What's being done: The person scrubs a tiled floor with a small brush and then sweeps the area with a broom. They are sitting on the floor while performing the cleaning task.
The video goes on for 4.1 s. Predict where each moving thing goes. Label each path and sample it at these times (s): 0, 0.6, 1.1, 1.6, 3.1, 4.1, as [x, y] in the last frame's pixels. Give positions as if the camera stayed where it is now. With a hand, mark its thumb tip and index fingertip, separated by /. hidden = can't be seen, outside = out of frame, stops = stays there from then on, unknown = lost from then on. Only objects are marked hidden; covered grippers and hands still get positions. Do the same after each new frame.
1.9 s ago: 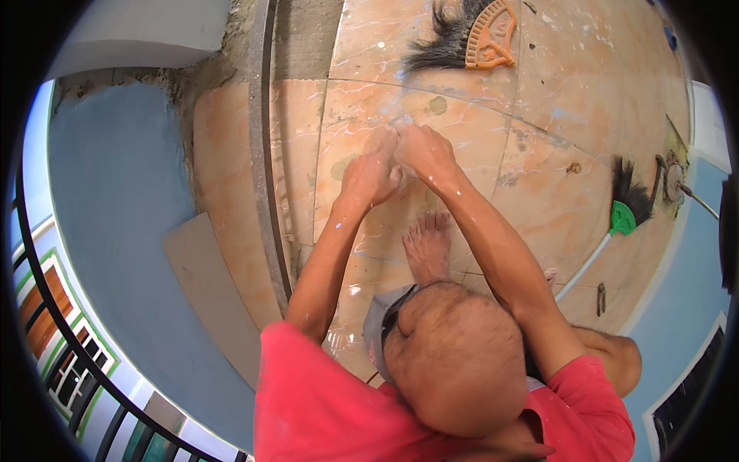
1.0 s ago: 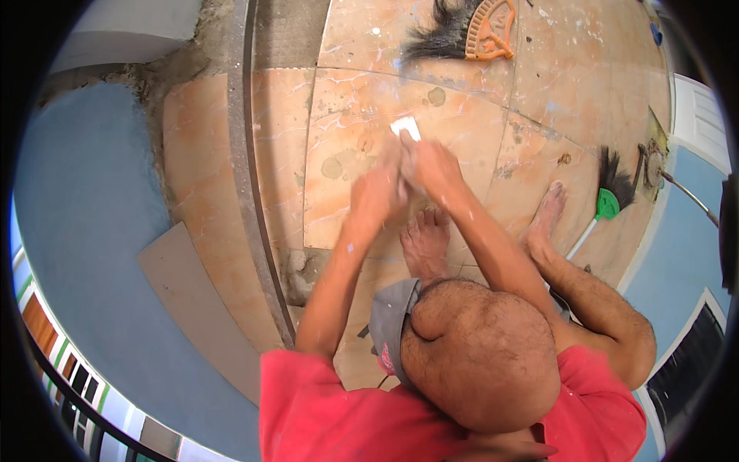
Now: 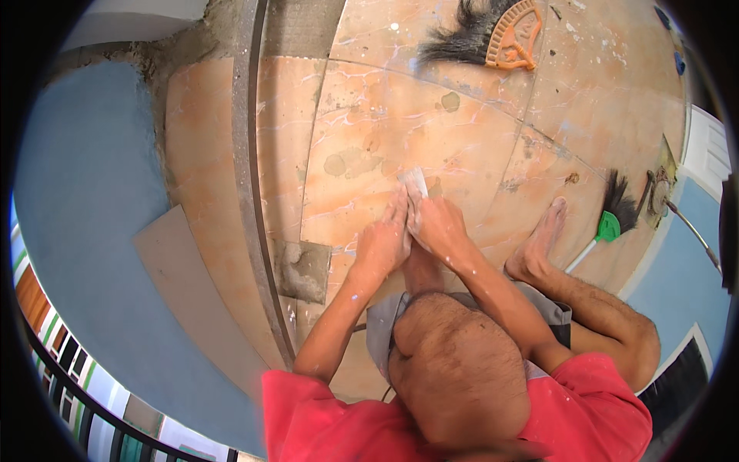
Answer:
metal putty scraper with wooden handle: [415, 185] [421, 173] [408, 173] [386, 134] [335, 92] [349, 102]
left hand: [405, 222]/[401, 179] [405, 211]/[402, 168] [397, 210]/[392, 167] [381, 183]/[372, 137] [339, 154]/[328, 107] [355, 159]/[337, 108]
right hand: [414, 202]/[414, 175] [417, 189]/[412, 163] [404, 184]/[405, 161] [386, 154]/[387, 142] [331, 121]/[340, 126] [343, 118]/[352, 120]

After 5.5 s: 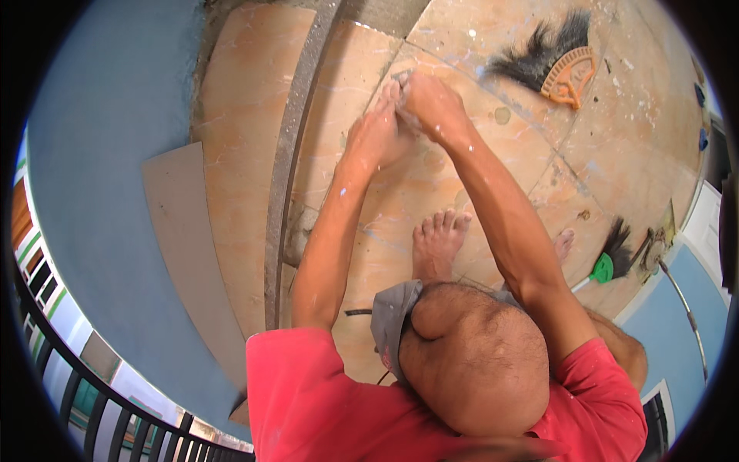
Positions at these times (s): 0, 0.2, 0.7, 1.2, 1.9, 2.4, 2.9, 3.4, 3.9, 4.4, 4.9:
metal putty scraper with wooden handle: [402, 81] [411, 86] [411, 97] [403, 62] [419, 66] [443, 66] [451, 69] [411, 200] [415, 205] [421, 218] [427, 200]
orange broom head with black bristles: [561, 74] [561, 74] [561, 74] [561, 74] [561, 74] [561, 74] [561, 74] [561, 74] [556, 58] [636, 76] [652, 111]
left hand: [408, 140]/[394, 87] [413, 138]/[401, 90] [408, 143]/[397, 96] [404, 116]/[395, 73] [421, 117]/[410, 73] [431, 113]/[428, 65] [436, 117]/[435, 74] [405, 193]/[413, 195] [423, 204]/[421, 197] [417, 225]/[413, 217] [427, 205]/[426, 198]
right hand: [400, 96]/[412, 103] [404, 99]/[416, 109] [401, 102]/[411, 107] [397, 77]/[406, 86] [410, 71]/[419, 79] [437, 78]/[441, 87] [446, 81]/[449, 82] [528, 100]/[548, 100] [562, 67]/[598, 82] [641, 87]/[639, 82] [676, 109]/[680, 107]

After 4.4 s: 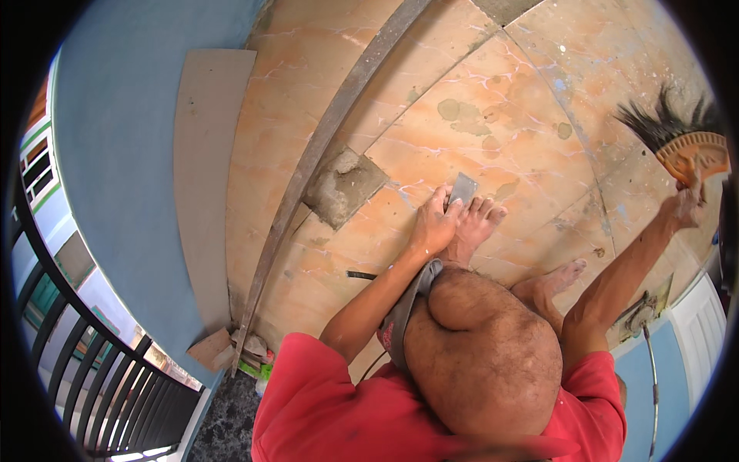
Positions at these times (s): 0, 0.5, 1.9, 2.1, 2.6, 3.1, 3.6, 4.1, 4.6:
metal putty scraper with wooden handle: [461, 195] [474, 179] [454, 268] [397, 274] [386, 252] [354, 264] [302, 320] [369, 309] [339, 321]
orange broom head with black bristles: [689, 148] [699, 184] [488, 281] [570, 228] [569, 203] [460, 166] [410, 310] [444, 265] [436, 238]
left hand: [456, 200]/[452, 192] [473, 184]/[472, 178] [446, 282]/[443, 265] [393, 282]/[390, 271] [380, 266]/[377, 254] [357, 274]/[354, 263] [311, 325]/[305, 316] [367, 318]/[363, 309] [345, 326]/[340, 318]
right hand: [690, 158]/[690, 154] [715, 189]/[718, 190] [497, 273]/[501, 260] [530, 237]/[535, 229] [538, 185]/[542, 188] [461, 153]/[472, 160] [440, 308]/[437, 293] [461, 280]/[461, 265] [462, 230]/[465, 219]

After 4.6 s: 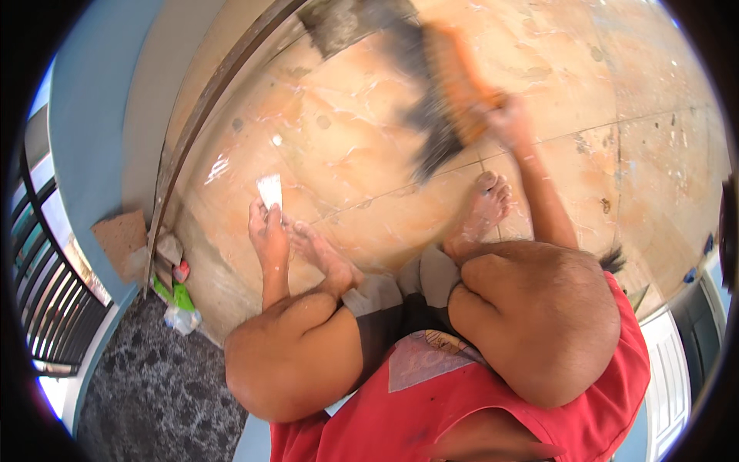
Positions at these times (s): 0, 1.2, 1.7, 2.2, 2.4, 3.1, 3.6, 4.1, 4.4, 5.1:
metal putty scraper with wooden handle: [271, 196] [300, 174] [294, 175] [369, 92] [495, 70] [575, 104] [580, 154] [587, 91] [598, 100] [574, 143]
orange broom head with black bristles: [450, 87] [500, 80] [581, 94] [674, 134] [587, 125] [657, 227] [560, 189] [570, 131] [576, 139] [555, 191]
green broom with long white handle: [611, 263] [611, 263] [611, 263] [611, 263] [611, 263] [611, 263] [611, 263] [580, 312] [451, 386] [301, 331]
left hand: [277, 204]/[273, 195] [298, 185]/[299, 172] [295, 183]/[295, 170] [369, 110]/[373, 91] [482, 74]/[489, 57] [576, 104]/[572, 99] [594, 177]/[581, 168] [614, 125]/[611, 121] [621, 138]/[617, 135] [596, 182]/[584, 174]
right hand: [475, 106]/[477, 102] [517, 101]/[529, 103] [587, 136]/[589, 135] [659, 158]/[657, 158] [595, 146]/[596, 145] [644, 234]/[642, 237] [519, 200]/[537, 209] [480, 276]/[473, 284] [378, 307]/[370, 308] [511, 186]/[542, 213]

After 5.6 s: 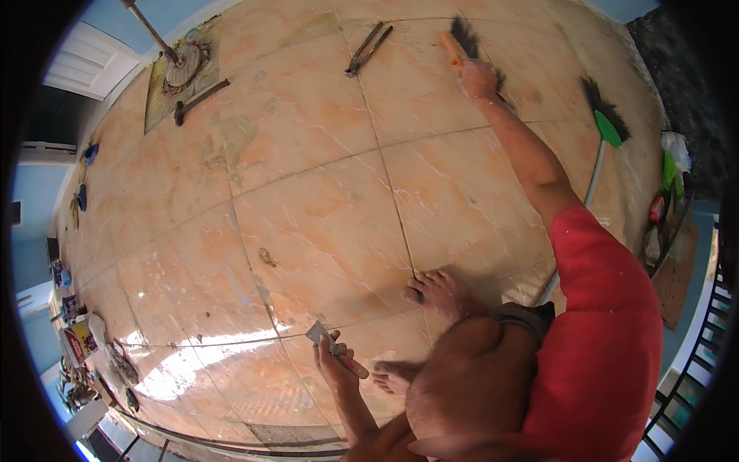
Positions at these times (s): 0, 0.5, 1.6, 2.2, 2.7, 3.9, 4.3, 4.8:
metal putty scraper with wooden handle: [328, 344] [296, 361] [324, 372] [322, 383] [328, 349] [325, 367] [333, 353] [339, 334]
orange broom head with black bristles: [462, 55] [272, 159] [369, 182] [467, 130] [244, 270] [204, 238] [565, 74] [339, 168]
left hand: [314, 340]/[320, 338] [293, 357]/[299, 355] [326, 361]/[330, 362] [320, 373]/[324, 374] [337, 340]/[324, 340] [344, 357]/[306, 358] [356, 350]/[313, 343] [354, 330]/[317, 318]
right hand: [448, 81]/[450, 63] [320, 190]/[311, 169] [385, 229]/[384, 203] [470, 165]/[479, 159] [278, 298]/[270, 279] [256, 249]/[236, 231] [552, 81]/[562, 82] [373, 183]/[372, 170]

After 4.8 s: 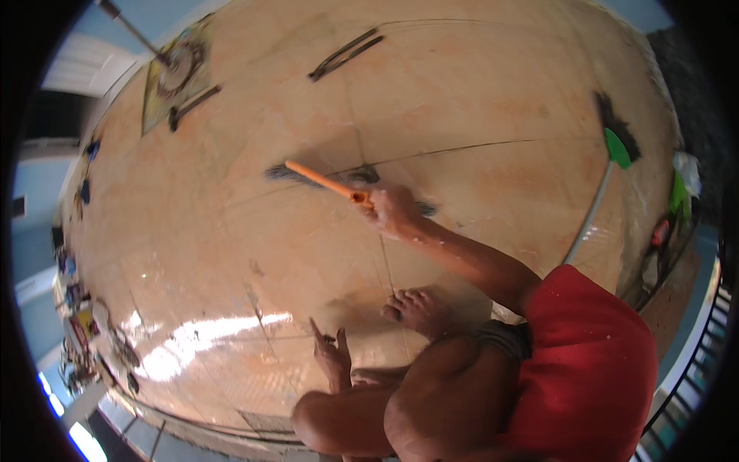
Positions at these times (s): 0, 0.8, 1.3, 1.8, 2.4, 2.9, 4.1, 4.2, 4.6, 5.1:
metal putty scraper with wooden handle: [324, 340] [313, 282] stops
orange broom head with black bristles: [329, 185] [271, 131] [226, 195] [203, 247] [192, 229] [208, 174] [295, 76] [326, 68] [339, 47] [197, 134]
dark metal pincers: [345, 54] [345, 54] [345, 54] [345, 54] [345, 54] [345, 54] [345, 54] [349, 44] [434, 1] [434, 1]
left hand: [341, 335]/[306, 322] [312, 236]/[276, 223] [281, 239]/[256, 239] [255, 266]/[240, 268] [267, 275]/[237, 278] [265, 247]/[235, 239] [280, 208]/[252, 208] [280, 216]/[253, 215] [290, 217]/[264, 215] [280, 219]/[253, 223]
right hand: [363, 201]/[363, 187] [284, 170]/[281, 150] [238, 228]/[238, 210] [222, 261]/[226, 249] [208, 245]/[220, 232] [229, 195]/[233, 182] [314, 111]/[312, 92] [351, 97]/[351, 75] [354, 86]/[357, 70] [226, 138]/[218, 127]

